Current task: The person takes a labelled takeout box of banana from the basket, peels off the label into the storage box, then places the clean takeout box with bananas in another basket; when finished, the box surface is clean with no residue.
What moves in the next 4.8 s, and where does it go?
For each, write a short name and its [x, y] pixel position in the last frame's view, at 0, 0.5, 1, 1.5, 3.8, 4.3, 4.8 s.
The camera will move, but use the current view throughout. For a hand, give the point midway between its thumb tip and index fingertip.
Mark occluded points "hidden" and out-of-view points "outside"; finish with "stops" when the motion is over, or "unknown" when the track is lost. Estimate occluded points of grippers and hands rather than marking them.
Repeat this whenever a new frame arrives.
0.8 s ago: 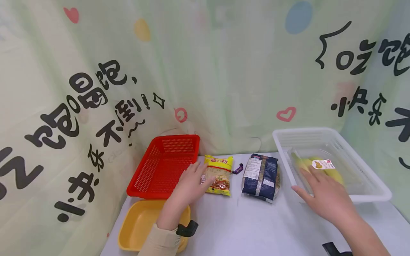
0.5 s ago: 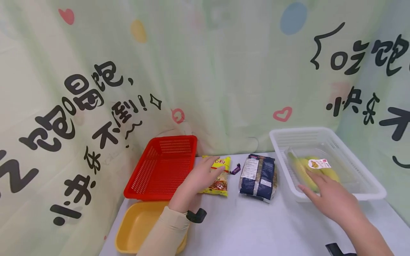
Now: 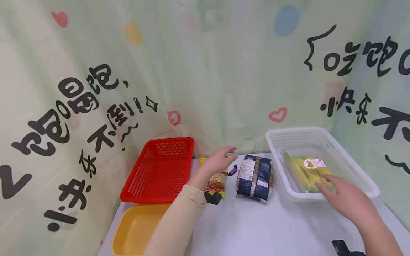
clear plastic box of bananas: [313, 168] [313, 168] [313, 168] [313, 168] [313, 169] [314, 163] [312, 155]
white banana label sticker: [314, 164] [314, 164] [314, 164] [314, 164] [313, 164] [314, 157] [310, 149]
left hand: [242, 150] [262, 147] [276, 147] [283, 148] [290, 150] [288, 142] [285, 133]
right hand: [321, 177] [339, 180] [348, 180] [353, 181] [350, 184] [350, 177] [346, 172]

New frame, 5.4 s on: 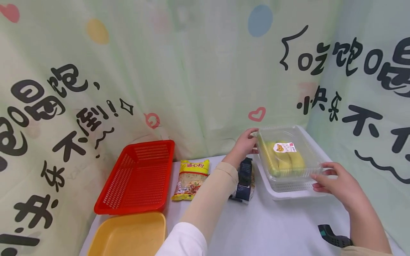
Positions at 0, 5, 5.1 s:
clear plastic box of bananas: [286, 154] [251, 196] [250, 199]
white banana label sticker: [284, 147] [247, 187] [245, 189]
left hand: [263, 134] [225, 206] [223, 209]

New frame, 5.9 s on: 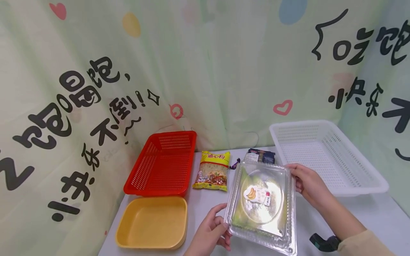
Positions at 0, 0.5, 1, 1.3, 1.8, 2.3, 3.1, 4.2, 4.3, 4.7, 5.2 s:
clear plastic box of bananas: [262, 204] [255, 205] [251, 207] [249, 208] [248, 210] [250, 215] [249, 216] [247, 204] [247, 205] [244, 207] [244, 212]
white banana label sticker: [258, 196] [251, 195] [246, 197] [244, 197] [241, 199] [243, 205] [241, 206] [241, 194] [240, 195] [238, 196] [237, 202]
left hand: [233, 211] [223, 204] [218, 200] [216, 199] [214, 198] [215, 198] [211, 193] [210, 194] stops
right hand: [289, 168] [289, 172] [290, 180] [290, 183] [286, 183] [277, 178] [274, 183] [283, 186] [282, 187] [280, 188] [277, 192]

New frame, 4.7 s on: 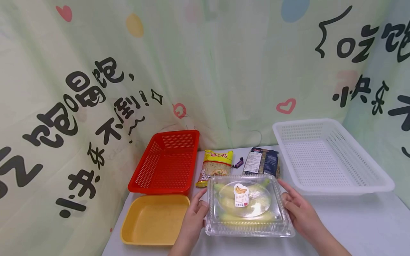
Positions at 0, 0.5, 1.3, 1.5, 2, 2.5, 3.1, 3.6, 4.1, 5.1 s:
clear plastic box of bananas: [247, 206] [247, 210] [247, 216] stops
white banana label sticker: [241, 195] [240, 200] [241, 206] stops
left hand: [213, 193] [212, 196] [215, 202] stops
right hand: [283, 187] [280, 191] [277, 197] [277, 197] [277, 196] [278, 194] [278, 193] [283, 188] [262, 201] [249, 207]

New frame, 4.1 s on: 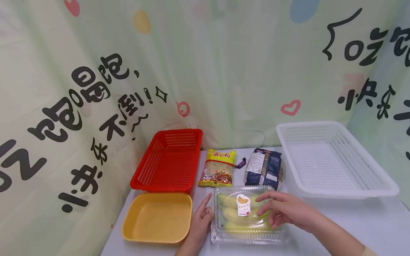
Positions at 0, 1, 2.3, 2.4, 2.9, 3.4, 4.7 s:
right hand: [265, 201] [252, 207] [252, 208] [251, 208] [252, 206] [251, 207] [249, 205]

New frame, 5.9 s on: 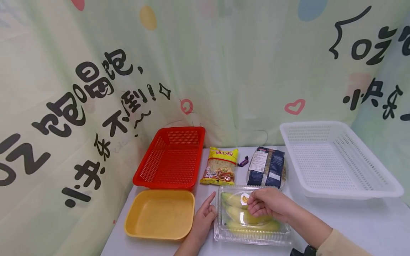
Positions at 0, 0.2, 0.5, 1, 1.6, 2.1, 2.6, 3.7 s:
white banana label sticker: [246, 200] [246, 199] [246, 198] [247, 197] [248, 190] [245, 193] [242, 191] [209, 182]
right hand: [253, 200] [253, 200] [254, 199] [256, 196] [254, 194] [249, 189] [247, 186] [213, 179]

